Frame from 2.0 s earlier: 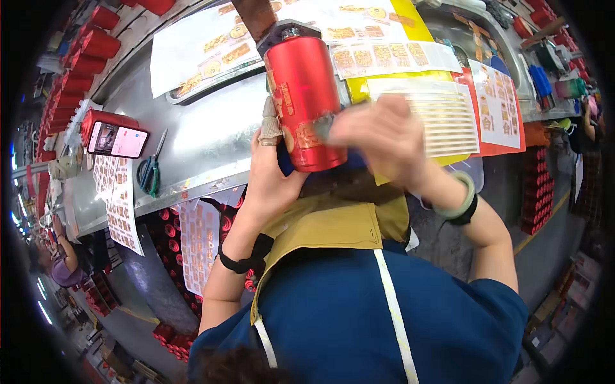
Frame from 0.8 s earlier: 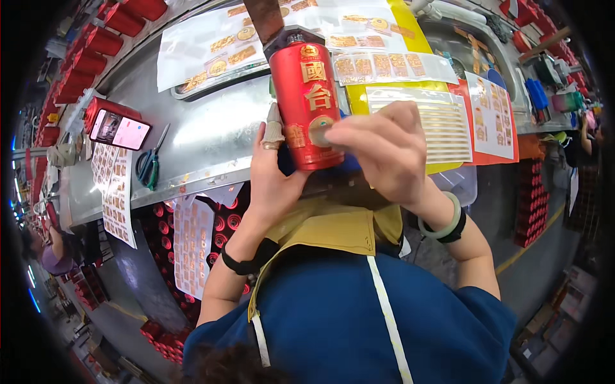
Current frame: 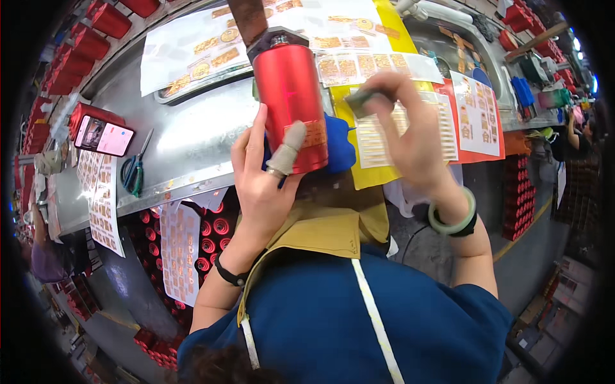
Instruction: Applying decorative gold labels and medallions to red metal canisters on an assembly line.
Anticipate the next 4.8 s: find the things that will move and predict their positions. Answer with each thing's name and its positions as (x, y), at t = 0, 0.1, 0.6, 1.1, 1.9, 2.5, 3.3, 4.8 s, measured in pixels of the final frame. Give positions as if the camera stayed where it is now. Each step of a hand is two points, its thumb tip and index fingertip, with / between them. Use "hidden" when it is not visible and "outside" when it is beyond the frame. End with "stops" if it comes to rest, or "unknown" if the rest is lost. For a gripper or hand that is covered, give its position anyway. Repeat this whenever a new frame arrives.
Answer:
small dark scraper: (363, 101) (418, 79) (391, 84) (382, 160) (363, 164) (336, 166) (368, 161) (368, 158)
thin gold decal strip: hidden hidden (390, 104) (334, 149) (313, 168) (302, 169) (316, 167) (311, 167)
left hand: (298, 164)/(287, 119) (295, 164)/(296, 128) (293, 166)/(268, 124) (303, 166)/(264, 116) (301, 170)/(262, 122) (293, 180)/(284, 162) (292, 169)/(292, 157) (294, 167)/(285, 156)
right hand: (363, 117)/(362, 101) (387, 82)/(398, 69) (378, 91)/(383, 86) (347, 154)/(350, 152) (325, 165)/(336, 162) (314, 166)/(325, 163) (334, 162)/(341, 159) (332, 161)/(343, 158)

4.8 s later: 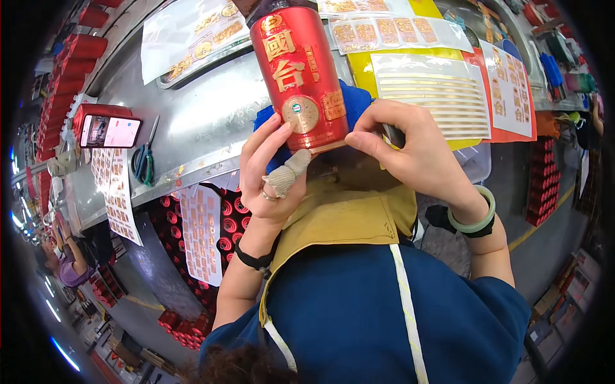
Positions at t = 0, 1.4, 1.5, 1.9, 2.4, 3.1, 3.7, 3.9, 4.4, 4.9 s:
small dark scraper: (392, 135) (390, 135) (390, 135) (392, 134) (390, 135) (373, 138) (389, 129) (399, 116) (370, 142) (368, 145)
left hand: (309, 146)/(296, 136) (308, 150)/(306, 145) (316, 146)/(315, 143) (305, 149)/(298, 141) (305, 149)/(297, 143) (309, 151)/(312, 143) (306, 144)/(304, 142) (310, 147)/(289, 131) (303, 148)/(285, 133) (301, 149)/(292, 138)
right hand: (351, 139)/(364, 135) (351, 138)/(359, 136) (351, 137)/(360, 135) (354, 137)/(361, 135) (350, 140)/(358, 137) (341, 140)/(351, 136) (356, 134)/(365, 124) (382, 118)/(384, 99) (351, 138)/(360, 131) (342, 145)/(360, 130)

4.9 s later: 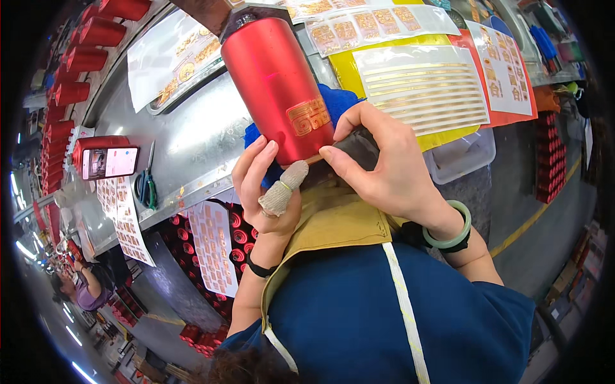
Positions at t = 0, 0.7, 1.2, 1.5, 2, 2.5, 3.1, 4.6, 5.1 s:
small dark scraper: (357, 149) (363, 145) (366, 149) (362, 150) (366, 144) (368, 136) (390, 118) (328, 165) (329, 160)
thin gold decal strip: (313, 159) (319, 155) (320, 154) (317, 157) (321, 153) (292, 163) (293, 154) (302, 155) (304, 155)
left hand: (292, 159)/(279, 151) (299, 161)/(302, 158) (305, 160)/(304, 159) (302, 161)/(301, 159) (300, 158)/(305, 157) (308, 156)/(292, 143) (312, 156)/(307, 132) (293, 148)/(263, 116) (296, 145)/(275, 109)
right hand: (330, 152)/(347, 135) (341, 143)/(348, 137) (343, 146)/(351, 139) (335, 149)/(348, 138) (338, 145)/(351, 135) (368, 133)/(366, 115) (394, 129)/(391, 115) (355, 167)/(342, 162) (358, 160)/(345, 157)

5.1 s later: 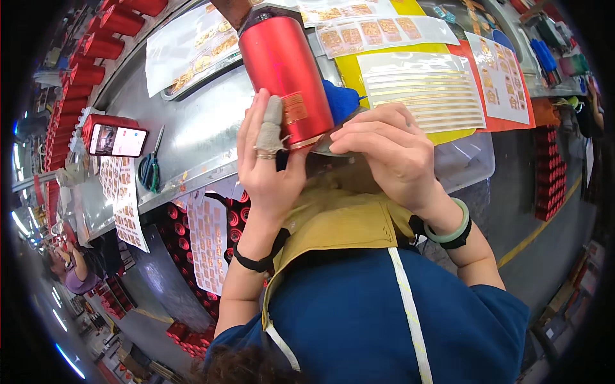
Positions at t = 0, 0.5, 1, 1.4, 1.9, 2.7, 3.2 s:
small dark scraper: (329, 146) (325, 150) (328, 146) (326, 144) (329, 142) (276, 98) hidden
left hand: (299, 135)/(283, 96) (295, 143)/(275, 106) (301, 139)/(275, 101) (300, 139)/(269, 99) (300, 138)/(271, 100) (305, 146)/(265, 103) (299, 149)/(277, 107)
right hand: (356, 147)/(343, 143) (354, 151)/(341, 146) (357, 146)/(344, 143) (355, 144)/(342, 141) (360, 144)/(346, 141) (311, 106)/(299, 98) (317, 123)/(304, 121)

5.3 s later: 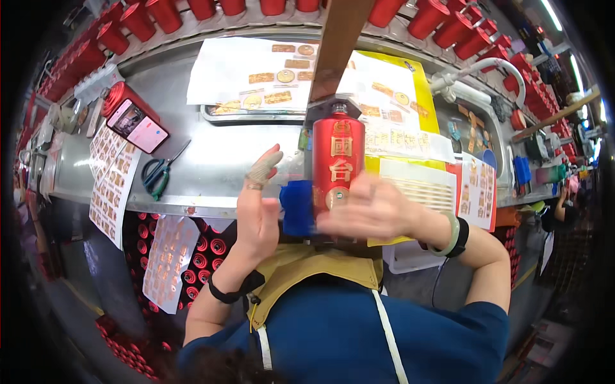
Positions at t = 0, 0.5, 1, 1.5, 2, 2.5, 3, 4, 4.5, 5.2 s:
red canister with gold labels: (338, 168) (342, 172) (386, 199) (187, 305) (227, 282) (229, 278) (226, 283) (226, 283) (226, 283) hidden
small dark scraper: hidden (398, 185) (330, 211) (254, 237) (255, 238) (253, 240) (254, 248) (264, 235) (297, 221) (380, 205)
left hand: (270, 195)/(275, 150) (350, 127)/(347, 117) (322, 134)/(324, 123) (167, 315)/(167, 309) (236, 289)/(232, 282) (240, 283)/(235, 277) (223, 286)/(214, 285) (232, 214)/(218, 211) (220, 255)/(206, 240) (439, 186)/(460, 145)
right hand: (343, 194)/(325, 192) (367, 214)/(394, 150) (351, 230)/(353, 163) (245, 251)/(223, 214) (247, 245)/(231, 220) (248, 247)/(231, 223) (250, 254)/(231, 232) (257, 239)/(242, 215) (280, 228)/(265, 201) (405, 193)/(407, 175)

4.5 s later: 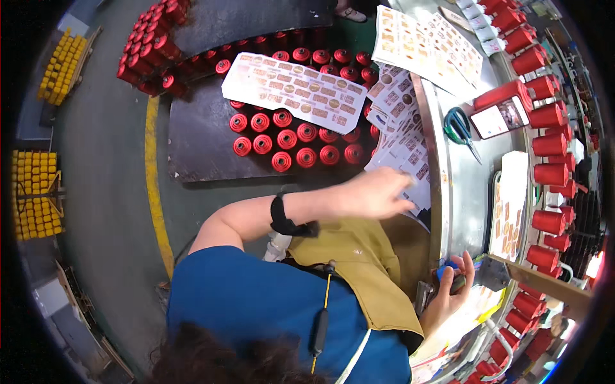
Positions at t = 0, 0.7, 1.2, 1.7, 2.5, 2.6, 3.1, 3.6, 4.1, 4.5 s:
small dark scraper: (457, 283) (447, 322) (440, 341) (453, 331) (450, 322) stops
plain red canister: hidden (583, 254) (547, 233) (552, 212) (474, 301) (476, 300) (476, 292) (474, 290) (471, 288) (477, 293)
left hand: (406, 209)/(410, 187) (527, 346)/(538, 344) (544, 240)/(550, 222) (559, 197)/(565, 190) (477, 296)/(481, 271) (480, 297)/(481, 271) (472, 291)/(486, 261) (437, 298)/(481, 270) (435, 294)/(480, 267) (441, 298)/(485, 277)
right hand: (446, 269)/(464, 254) (448, 332)/(458, 328) (446, 331)/(449, 328) (464, 321)/(466, 322) (437, 305)/(475, 307) (440, 304)/(478, 307) (437, 310)/(471, 301) (443, 337)/(452, 327) (442, 318)/(446, 321) (444, 317)/(449, 319)

